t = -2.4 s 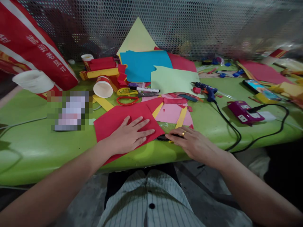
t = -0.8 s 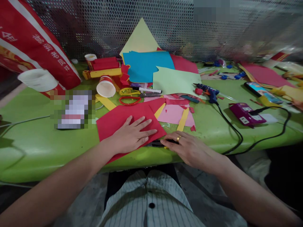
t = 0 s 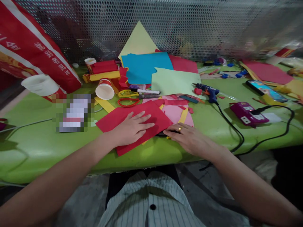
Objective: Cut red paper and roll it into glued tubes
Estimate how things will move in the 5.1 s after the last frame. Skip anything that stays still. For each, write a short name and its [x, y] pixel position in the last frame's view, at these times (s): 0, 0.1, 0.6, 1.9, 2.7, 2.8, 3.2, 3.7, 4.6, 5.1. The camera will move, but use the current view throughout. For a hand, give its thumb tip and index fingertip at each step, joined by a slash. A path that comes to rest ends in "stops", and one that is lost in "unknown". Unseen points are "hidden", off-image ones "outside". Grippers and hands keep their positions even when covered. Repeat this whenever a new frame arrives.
black and yellow utility knife: [164, 134] [164, 135] [162, 137] [154, 143] [148, 147] [147, 147] [143, 149] [144, 148] [138, 151] [137, 152]
left hand: [146, 130]/[155, 125] [140, 135]/[149, 130] [142, 136]/[149, 130] unknown
right hand: [176, 136]/[163, 133] [174, 136]/[163, 133] [174, 138]/[161, 135] [165, 143]/[153, 142] [159, 148]/[147, 145] [158, 148]/[147, 146] [156, 149]/[144, 147] [159, 149]/[146, 147] [149, 153]/[140, 149] [147, 153]/[139, 150]

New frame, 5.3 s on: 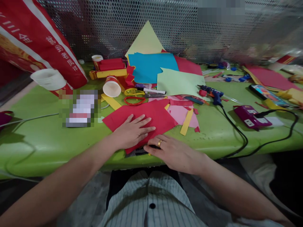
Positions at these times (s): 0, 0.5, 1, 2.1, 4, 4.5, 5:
black and yellow utility knife: [143, 151] [187, 96] [179, 91] [190, 97] stops
folded red paper sheet: [146, 125] [146, 125] hidden [144, 113] [169, 125] [162, 125] [160, 125]
flat red paper rectangle: hidden hidden hidden [145, 84] [143, 94] stops
left hand: [148, 134]/[155, 129] [150, 150]/[154, 128] unknown
right hand: [154, 152]/[144, 149] [193, 102]/[185, 96] [176, 93]/[171, 91] [175, 90]/[179, 76] [187, 131]/[186, 136] [179, 125]/[181, 115] [178, 125]/[175, 120]

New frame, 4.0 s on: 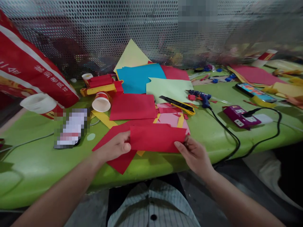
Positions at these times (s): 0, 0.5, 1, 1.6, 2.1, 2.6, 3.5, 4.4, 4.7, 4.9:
folded red paper sheet: [157, 138] [154, 137] [152, 136] [153, 137] [153, 137] [154, 138] [150, 132] [140, 114] [131, 105] [141, 109]
left hand: [139, 141]/[146, 135] [143, 135]/[133, 116] [140, 135]/[137, 123] [139, 138]/[139, 129] [139, 138]/[139, 127] [139, 139]/[140, 129] [134, 125]/[130, 135] [119, 116]/[118, 126] [111, 112]/[110, 123] [120, 114]/[118, 124]
right hand: [175, 143]/[176, 147] [170, 135]/[171, 124] [169, 135]/[167, 129] [157, 131]/[160, 124] [153, 134]/[160, 130] [150, 129]/[154, 127] [150, 119]/[153, 124] [173, 95]/[160, 101] [148, 125]/[143, 125] [139, 127]/[143, 127]

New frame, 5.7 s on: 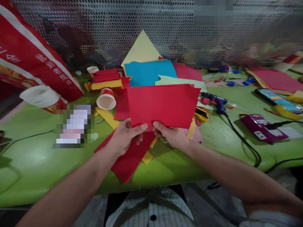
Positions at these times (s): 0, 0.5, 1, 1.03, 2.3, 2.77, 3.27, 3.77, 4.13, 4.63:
folded red paper sheet: [162, 107] [159, 109] [148, 104] [146, 103] [148, 106] [149, 107] [161, 99] [150, 103] [139, 100] [148, 127]
left hand: [149, 126]/[144, 127] [149, 126]/[145, 132] [143, 123]/[140, 127] [142, 123]/[139, 127] [150, 129]/[146, 130] [149, 129]/[143, 131] [140, 125]/[132, 128] [144, 126]/[141, 135] [138, 122]/[137, 129] unknown
right hand: [153, 122]/[155, 131] [151, 124]/[151, 131] [156, 120]/[155, 121] [157, 119]/[156, 122] [151, 126]/[156, 128] [152, 127]/[157, 130] [161, 120]/[165, 127] [157, 123]/[162, 127] [177, 105]/[179, 108] [163, 120]/[167, 121]

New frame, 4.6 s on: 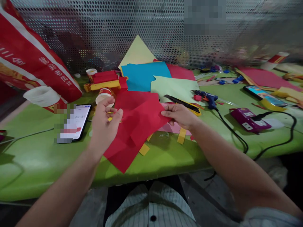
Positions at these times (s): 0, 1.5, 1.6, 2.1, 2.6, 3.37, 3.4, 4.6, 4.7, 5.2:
black and yellow utility knife: [185, 105] [178, 120] [179, 121] [173, 124] [172, 124] [169, 127] [168, 127] [165, 129] stops
folded red paper sheet: [144, 121] [133, 141] [133, 141] [133, 141] [133, 141] hidden hidden hidden [132, 141] [132, 141]
right hand: [158, 114]/[162, 115] [180, 124]/[173, 120] [182, 124]/[173, 121] [178, 125]/[170, 123] [176, 125]/[168, 124] [172, 128]/[164, 126] [172, 129]/[164, 126] [169, 131]/[159, 129] stops

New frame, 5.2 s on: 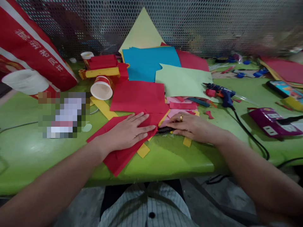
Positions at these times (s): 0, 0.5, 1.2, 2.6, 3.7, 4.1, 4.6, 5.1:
black and yellow utility knife: [168, 130] [169, 128] [166, 130] [162, 135] [160, 136] [158, 138] [157, 140] [156, 142]
right hand: [172, 131]/[162, 127] [173, 129]/[163, 124] [171, 131]/[162, 127] [167, 136]/[160, 132] [166, 137]/[159, 134] [164, 139]/[158, 135] [163, 140]/[156, 137] [161, 143]/[154, 139]

